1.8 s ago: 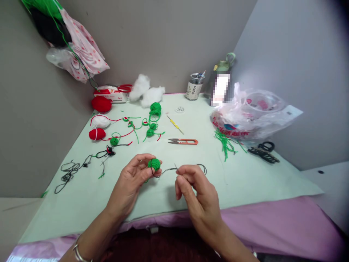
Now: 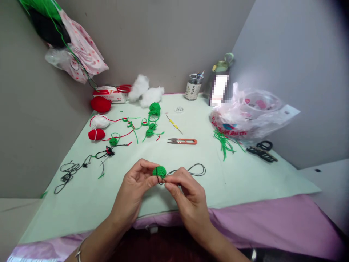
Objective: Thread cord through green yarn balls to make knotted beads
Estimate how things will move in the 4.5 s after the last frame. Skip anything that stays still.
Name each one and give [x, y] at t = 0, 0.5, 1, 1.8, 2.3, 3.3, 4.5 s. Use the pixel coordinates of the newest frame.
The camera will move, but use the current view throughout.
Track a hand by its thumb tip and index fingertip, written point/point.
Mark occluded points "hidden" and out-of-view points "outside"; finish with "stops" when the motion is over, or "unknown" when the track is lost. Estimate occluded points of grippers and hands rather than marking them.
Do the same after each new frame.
small green yarn ball: [159, 172] [160, 172] [161, 173] [155, 168] [159, 173] [135, 171] [153, 170]
black cord: [195, 170] [195, 170] [195, 170] [195, 170] [201, 168] [197, 165] [187, 185]
left hand: [162, 175]/[157, 170] [162, 176]/[157, 169] [163, 177]/[158, 173] [159, 172]/[154, 164] [160, 178]/[163, 171] [135, 176]/[140, 169] [153, 171]/[156, 163]
right hand: [167, 184]/[162, 184] [166, 181]/[163, 182] [166, 182]/[164, 184] [161, 180]/[161, 176] [167, 174]/[164, 173] [272, 117]/[257, 123] [192, 165]/[183, 164]

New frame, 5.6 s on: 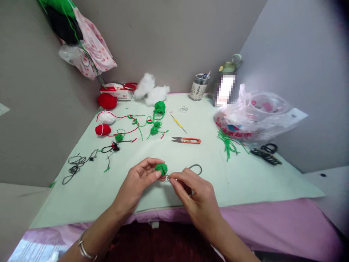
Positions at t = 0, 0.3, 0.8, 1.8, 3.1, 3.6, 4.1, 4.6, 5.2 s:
small green yarn ball: [161, 170] [162, 169] [163, 171] [168, 172] [157, 166] [162, 169] [165, 175] [169, 181] [174, 182]
black cord: [195, 167] [195, 167] [196, 167] [197, 168] hidden [169, 176] [171, 182] [187, 159] [183, 164]
metal sewing needle: [167, 176] [167, 176] [167, 176] hidden hidden [169, 169] [171, 173] hidden hidden
left hand: [162, 171]/[163, 164] [163, 171]/[164, 165] [164, 173]/[165, 166] [170, 174]/[169, 168] [159, 169]/[159, 161] [165, 174]/[163, 165] [168, 180]/[165, 171] [173, 186]/[169, 176] [175, 187]/[176, 178]

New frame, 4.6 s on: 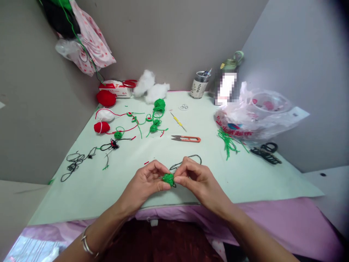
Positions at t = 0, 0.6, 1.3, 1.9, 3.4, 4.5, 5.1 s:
small green yarn ball: [168, 179] [173, 180] [172, 182] [175, 183] [185, 189] [171, 171] [135, 151]
black cord: [187, 158] [182, 163] [186, 161] [187, 161] [188, 160] [197, 157] [198, 170]
left hand: [172, 184]/[168, 175] [174, 186]/[175, 177] [175, 188]/[175, 177] [179, 189]/[176, 179] [184, 193]/[183, 177] [180, 174]/[174, 170] [135, 153]/[133, 148]
right hand: [174, 175]/[175, 182] [180, 176]/[179, 180] [186, 178]/[176, 177] [182, 178]/[181, 182] [189, 176]/[187, 182] [184, 177]/[175, 173] unknown

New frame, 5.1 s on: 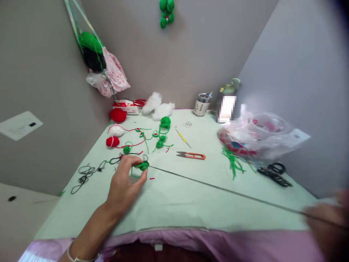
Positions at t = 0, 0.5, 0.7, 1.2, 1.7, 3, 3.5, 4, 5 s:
small green yarn ball: [143, 166] [155, 177] [168, 185] [167, 180] [166, 178] [172, 188] [153, 178] [153, 179] [165, 186]
black cord: [203, 189] [204, 201] [176, 192] [211, 195] [177, 205] [178, 206] hidden hidden [170, 194]
left hand: [143, 168]/[142, 163] [153, 182]/[153, 177] [166, 191]/[168, 180] [167, 184]/[167, 174] [167, 181]/[165, 172] [172, 191]/[176, 187] [152, 181]/[156, 176] [155, 182]/[156, 175] [164, 192]/[166, 183]

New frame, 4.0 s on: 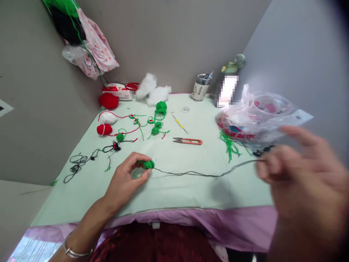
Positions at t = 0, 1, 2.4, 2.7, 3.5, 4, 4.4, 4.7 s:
small green yarn ball: [148, 165] [160, 172] [166, 175] [167, 175] [156, 168] [157, 170] [162, 174] [164, 177]
black cord: hidden [166, 179] [207, 178] [209, 178] [196, 176] [186, 174] [171, 177] [171, 177]
metal sewing needle: hidden [168, 175] hidden hidden hidden [204, 168] [172, 172] [172, 171]
left hand: [150, 168]/[151, 162] [160, 177]/[161, 168] [169, 181]/[164, 173] [168, 178]/[165, 172] [155, 173]/[159, 166] [158, 176]/[157, 166] [163, 180]/[164, 169] [165, 184]/[166, 172]

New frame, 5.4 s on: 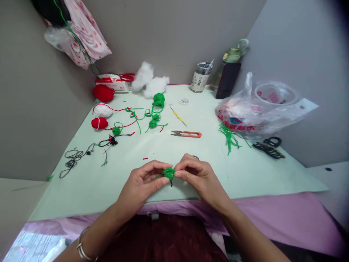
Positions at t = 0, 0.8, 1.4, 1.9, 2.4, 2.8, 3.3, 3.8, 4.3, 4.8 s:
small green yarn ball: [169, 173] [165, 169] [142, 159] [155, 165] [158, 167] [164, 170] [169, 172] [172, 172] [167, 167] [164, 164]
black cord: [172, 183] [195, 159] [189, 164] [183, 170] [166, 171] [171, 173] [175, 178] [180, 180] [172, 179] [185, 172]
metal sewing needle: hidden hidden hidden [195, 161] [167, 167] [171, 171] hidden hidden hidden hidden
left hand: [170, 179]/[171, 169] [167, 173]/[171, 167] [145, 162]/[147, 157] [157, 170]/[158, 160] [160, 172]/[162, 162] [165, 176]/[164, 167] [170, 178]/[172, 167] [174, 176]/[174, 168] [171, 170]/[173, 164] [166, 167]/[169, 162]
right hand: [174, 171]/[175, 176] [174, 172]/[166, 167] unknown

